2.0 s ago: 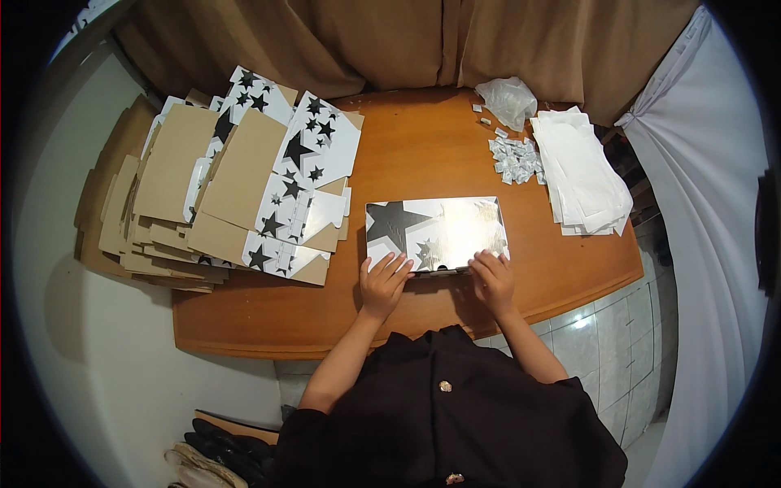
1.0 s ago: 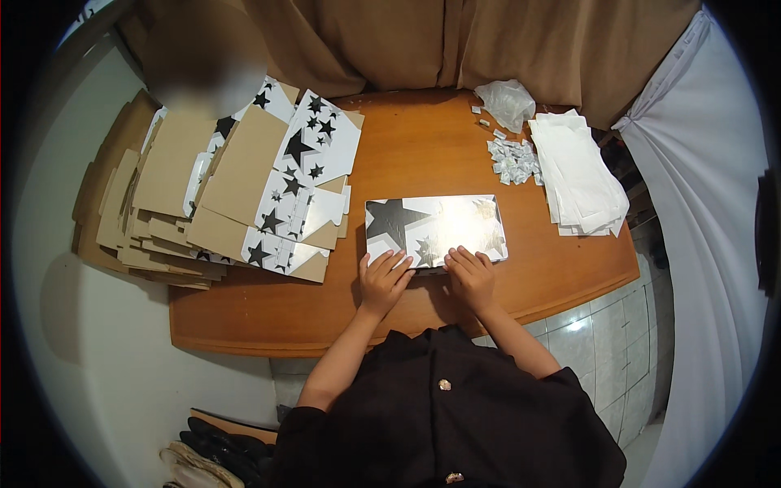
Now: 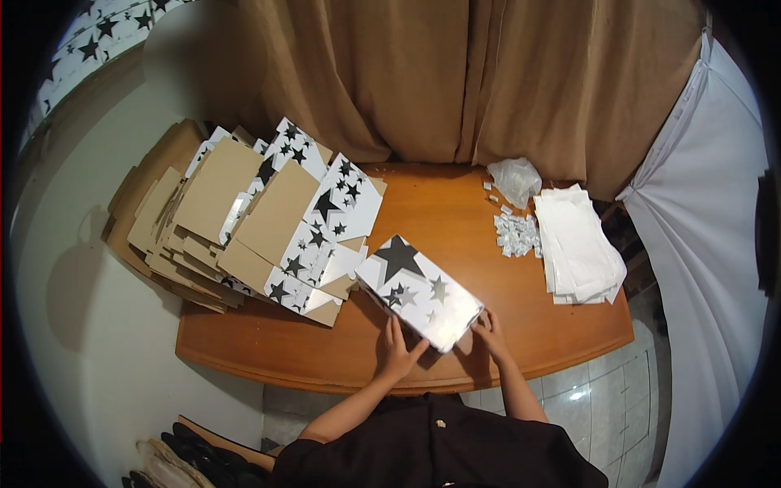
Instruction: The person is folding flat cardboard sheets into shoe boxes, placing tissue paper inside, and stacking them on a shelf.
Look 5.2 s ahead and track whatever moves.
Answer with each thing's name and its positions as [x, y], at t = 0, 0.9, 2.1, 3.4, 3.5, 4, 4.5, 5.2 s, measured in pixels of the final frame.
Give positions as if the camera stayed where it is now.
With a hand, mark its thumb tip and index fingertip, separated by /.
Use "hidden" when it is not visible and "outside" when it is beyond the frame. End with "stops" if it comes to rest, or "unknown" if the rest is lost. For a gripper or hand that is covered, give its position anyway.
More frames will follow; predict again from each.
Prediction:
star-patterned shoe box: [419, 293] [318, 280] hidden hidden hidden hidden hidden hidden
star-patterned shoe box: [305, 237] [305, 237] [305, 237] [305, 237] [305, 237] [312, 241] [335, 245] [418, 247]
left hand: [428, 344]/[392, 317] [388, 379]/[301, 371] unknown
right hand: [472, 326]/[481, 309] [396, 377]/[467, 310] unknown

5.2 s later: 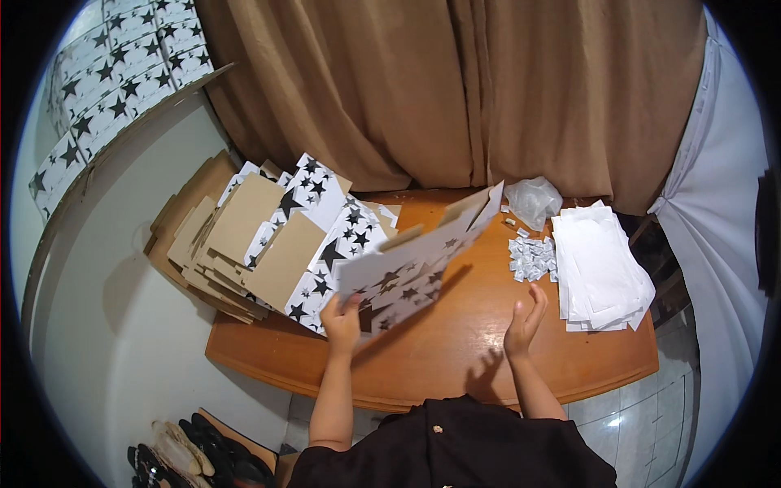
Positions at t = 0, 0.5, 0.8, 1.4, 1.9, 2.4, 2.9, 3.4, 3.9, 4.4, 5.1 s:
star-patterned shoe box: [412, 271] [461, 299] [461, 293] [454, 337] [458, 316] [459, 345] [448, 343] [456, 338] stops
left hand: [356, 294]/[356, 292] [358, 322]/[360, 305] [354, 334]/[361, 309] [361, 322]/[382, 321] [366, 319]/[386, 324] [393, 328]/[409, 338] [377, 335]/[384, 343] [397, 346]/[402, 331] [408, 356]/[400, 327] [426, 365]/[419, 334] [424, 356]/[411, 328]
right hand: [517, 305]/[532, 287] [579, 281]/[569, 269] [558, 291]/[545, 277] [539, 300]/[524, 286] [539, 270]/[529, 253] [524, 330]/[517, 329] [513, 324]/[509, 324] [515, 320]/[521, 298] [523, 317]/[518, 299] [519, 316]/[508, 303] [492, 338]/[511, 303]

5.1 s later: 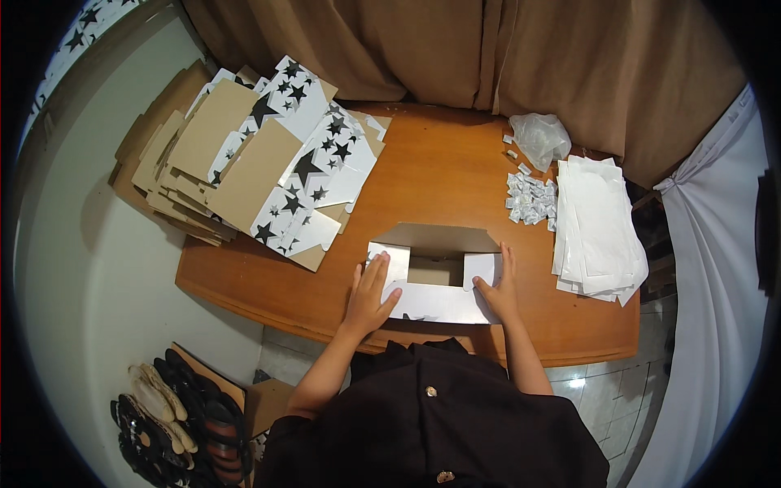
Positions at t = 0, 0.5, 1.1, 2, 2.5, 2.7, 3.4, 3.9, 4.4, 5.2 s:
star-patterned shoe box: [436, 276] [434, 282] [431, 282] [450, 245] [440, 251] [438, 252] [434, 251] [430, 247] [461, 239] [548, 245]
left hand: [401, 294]/[389, 260] [391, 283]/[362, 251] [402, 281]/[373, 243] [323, 219]/[354, 229] [374, 286]/[365, 257] [370, 292]/[365, 261] [418, 305]/[424, 284] [420, 313]/[424, 284] [434, 305]/[446, 279] [571, 283]/[566, 271]
right hand: [478, 281]/[504, 246] [483, 275]/[494, 258] [474, 278]/[491, 251] [558, 227]/[534, 238] [499, 287]/[506, 286] [497, 291]/[501, 281] [436, 304]/[439, 272] [427, 305]/[430, 279] [448, 269]/[449, 252] [579, 283]/[581, 277]

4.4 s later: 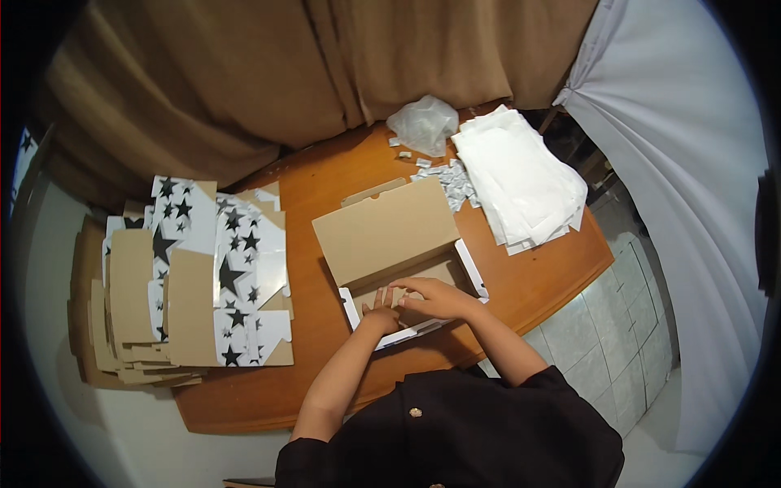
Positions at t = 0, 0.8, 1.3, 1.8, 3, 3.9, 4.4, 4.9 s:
white tissue paper sheet: [521, 178] [521, 176] [525, 175] [554, 182] [404, 272] [411, 276] [415, 293] [419, 287]
left hand: [409, 329]/[406, 300] [522, 251]/[511, 241] [529, 257]/[520, 244] [536, 247]/[544, 210] [356, 242]/[347, 237] [436, 307]/[448, 289] [433, 306]/[445, 293] [438, 304]/[438, 313]
right hand: [402, 305]/[395, 286] [529, 235]/[527, 229] [532, 231]/[532, 226] [568, 245]/[568, 241] [467, 283]/[470, 289] [470, 286]/[472, 273] [469, 325]/[462, 305] [465, 208]/[464, 196]

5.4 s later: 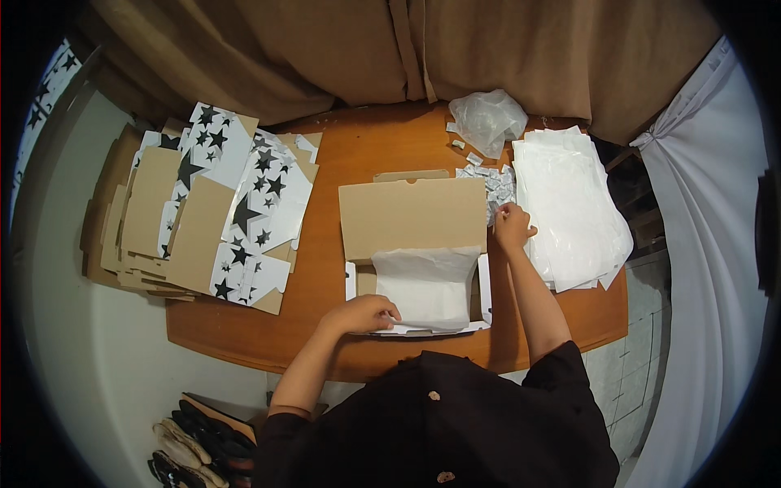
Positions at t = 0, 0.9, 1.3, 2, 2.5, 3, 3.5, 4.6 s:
small silica gel packet: [502, 210] [462, 288] [457, 293] [447, 300] [461, 293] [475, 284] hidden [451, 289]
left hand: [392, 335]/[397, 322] [428, 283]/[440, 272] [419, 270]/[428, 243] [411, 278]/[413, 242] [420, 285]/[424, 254] [428, 281]/[429, 277] [430, 270]/[436, 249] [424, 313]/[436, 292]
right hand: [497, 214]/[501, 214] [461, 286]/[463, 284] [455, 303]/[456, 298] [451, 301]/[453, 298] [445, 302]/[444, 293] [477, 288]/[477, 281] [451, 299]/[448, 291] [458, 285]/[460, 281]

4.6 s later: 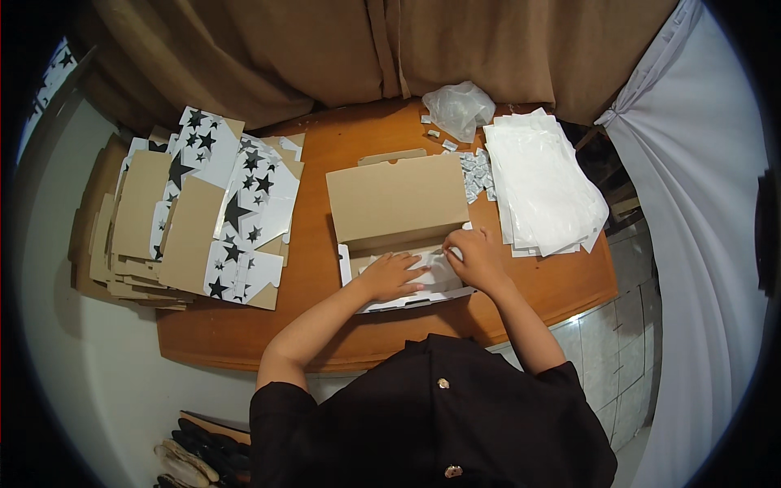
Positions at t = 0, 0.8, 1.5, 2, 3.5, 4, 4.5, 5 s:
star-patterned shoe box: [403, 238] [402, 238] [398, 258] [386, 260] stops
white tissue paper sheet: [417, 273] [397, 273] [397, 273] [397, 273] hidden hidden hidden hidden
small silica gel packet: [444, 251] [412, 277] [412, 277] hidden hidden hidden hidden hidden
left hand: [419, 289]/[427, 269] [377, 293]/[369, 275] [367, 305]/[374, 298] [396, 311]/[397, 293] [359, 298]/[359, 284] stops
right hand: [449, 253]/[450, 249] [447, 225]/[460, 198] [448, 224]/[483, 196] [412, 276]/[461, 242] [427, 298]/[426, 284] [426, 292]/[424, 282] [397, 306]/[392, 295] [397, 293]/[397, 281]

